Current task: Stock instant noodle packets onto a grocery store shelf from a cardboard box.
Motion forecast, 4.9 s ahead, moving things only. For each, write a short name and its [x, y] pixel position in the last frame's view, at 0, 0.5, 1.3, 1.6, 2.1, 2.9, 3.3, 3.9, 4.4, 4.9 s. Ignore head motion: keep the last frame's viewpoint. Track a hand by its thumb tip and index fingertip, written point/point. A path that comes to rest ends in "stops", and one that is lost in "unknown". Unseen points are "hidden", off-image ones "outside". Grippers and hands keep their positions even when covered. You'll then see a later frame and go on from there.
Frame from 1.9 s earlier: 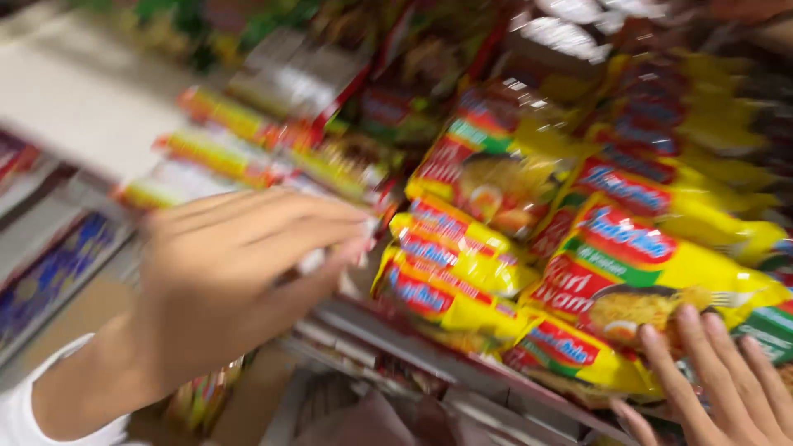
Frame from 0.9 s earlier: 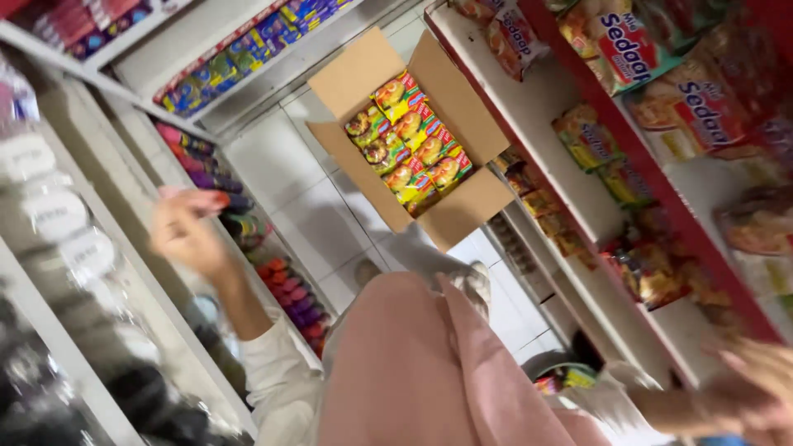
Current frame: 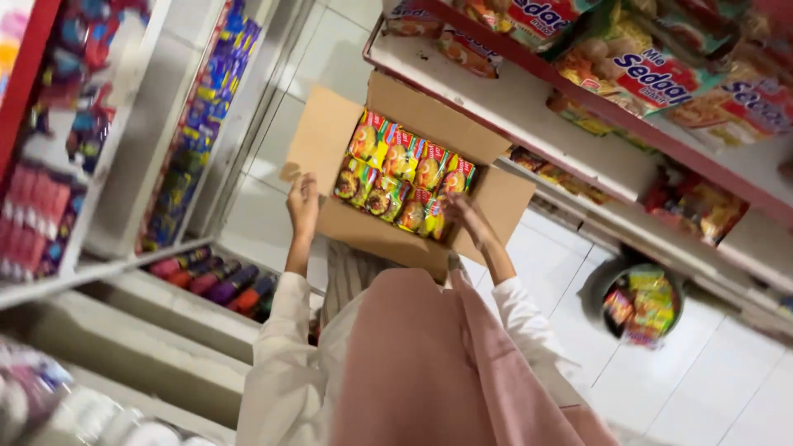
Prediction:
stack of yellow Indomie Kari Ayam noodle packets: [367, 140] [375, 160] [371, 171] [364, 165] [366, 162] [383, 127] [381, 145] [375, 157] [442, 219] [535, 328]
left hand: [310, 177]/[313, 174] [375, 177]/[369, 157] [361, 157]/[371, 164] [350, 149]/[361, 154] [346, 137]/[362, 143] [367, 135]/[371, 108] [346, 126]/[364, 103] [355, 117]/[372, 128] [421, 170]/[438, 177] [528, 340]/[540, 300]
right hand: [453, 193]/[444, 192] [387, 178]/[389, 182] [409, 180]/[396, 188] [426, 183]/[459, 187] [446, 191]/[469, 189] [368, 165]/[403, 140] [399, 164]/[408, 165] [404, 184]/[432, 171] [490, 253]/[465, 241] [575, 354]/[547, 323]

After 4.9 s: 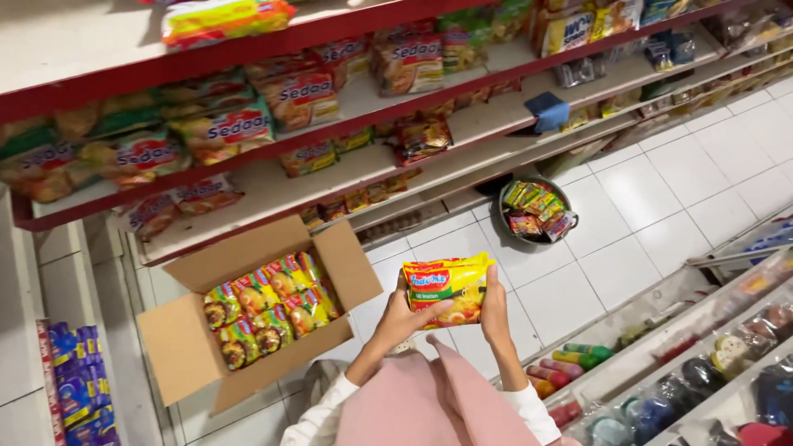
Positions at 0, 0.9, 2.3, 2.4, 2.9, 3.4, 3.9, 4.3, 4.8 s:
stack of yellow Indomie Kari Ayam noodle packets: [447, 291] [566, 50] outside outside outside outside outside outside outside
left hand: [445, 305]/[427, 274] [560, 64]/outside outside outside outside outside outside outside outside
right hand: [494, 269]/[466, 274] [606, 70]/outside outside outside outside outside outside outside outside

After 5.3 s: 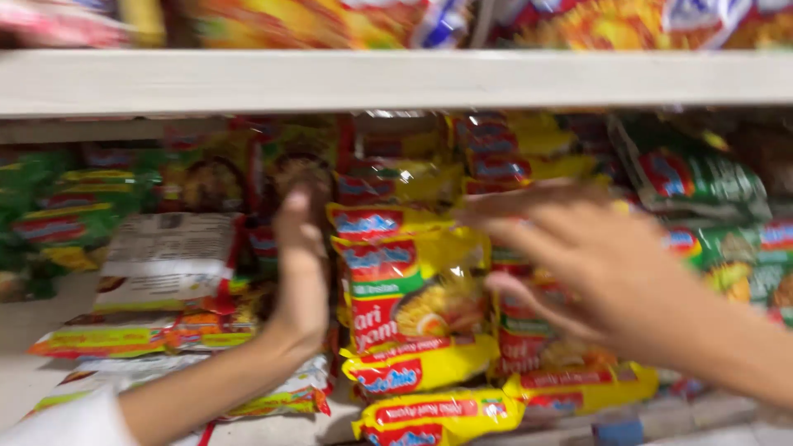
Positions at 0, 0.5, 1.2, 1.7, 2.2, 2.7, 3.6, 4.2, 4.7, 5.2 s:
yellow Indomie Kari Ayam noodle packet: [551, 332] [585, 323] [614, 300] [581, 300] [576, 316] [590, 290] [555, 306] stops
left hand: [298, 209]/[320, 188] [459, 321]/[426, 248] outside/[540, 356] outside/[539, 377] [503, 422]/[544, 387] [512, 441]/[540, 360] [508, 443]/[524, 349] [335, 200]/[341, 196] [370, 197]/[371, 209] [380, 201]/[377, 194]
right hand: [501, 292]/[491, 227] [584, 356]/[587, 286] [623, 291]/[610, 239] [588, 285]/[558, 234] [559, 352]/[562, 246] [580, 292]/[549, 220] [570, 293]/[562, 196] [429, 318]/[406, 188] [415, 326]/[383, 207] [409, 312]/[400, 199]

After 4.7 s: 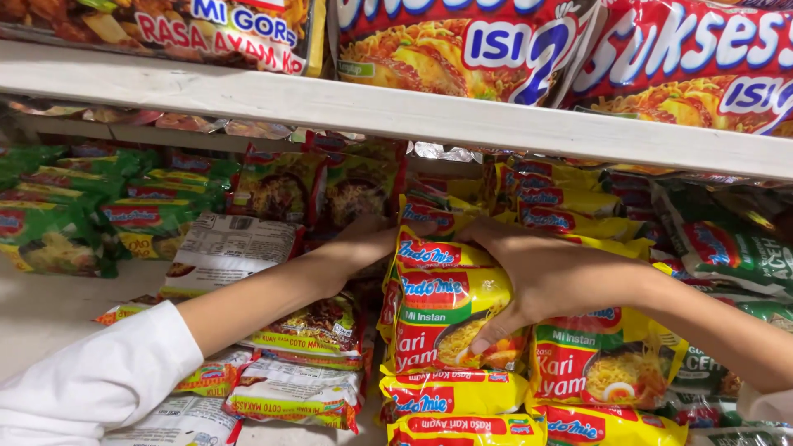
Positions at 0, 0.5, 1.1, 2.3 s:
stack of yellow Indomie Kari Ayam noodle packets: [456, 320] [456, 314] [457, 255] [472, 267]
left hand: [428, 229]/[421, 242] [434, 234]/[427, 229] [428, 200]/[422, 175] [468, 285]/[463, 204]
right hand: [472, 354]/[442, 240] [466, 340]/[456, 234] [476, 271]/[466, 192] [589, 325]/[581, 239]

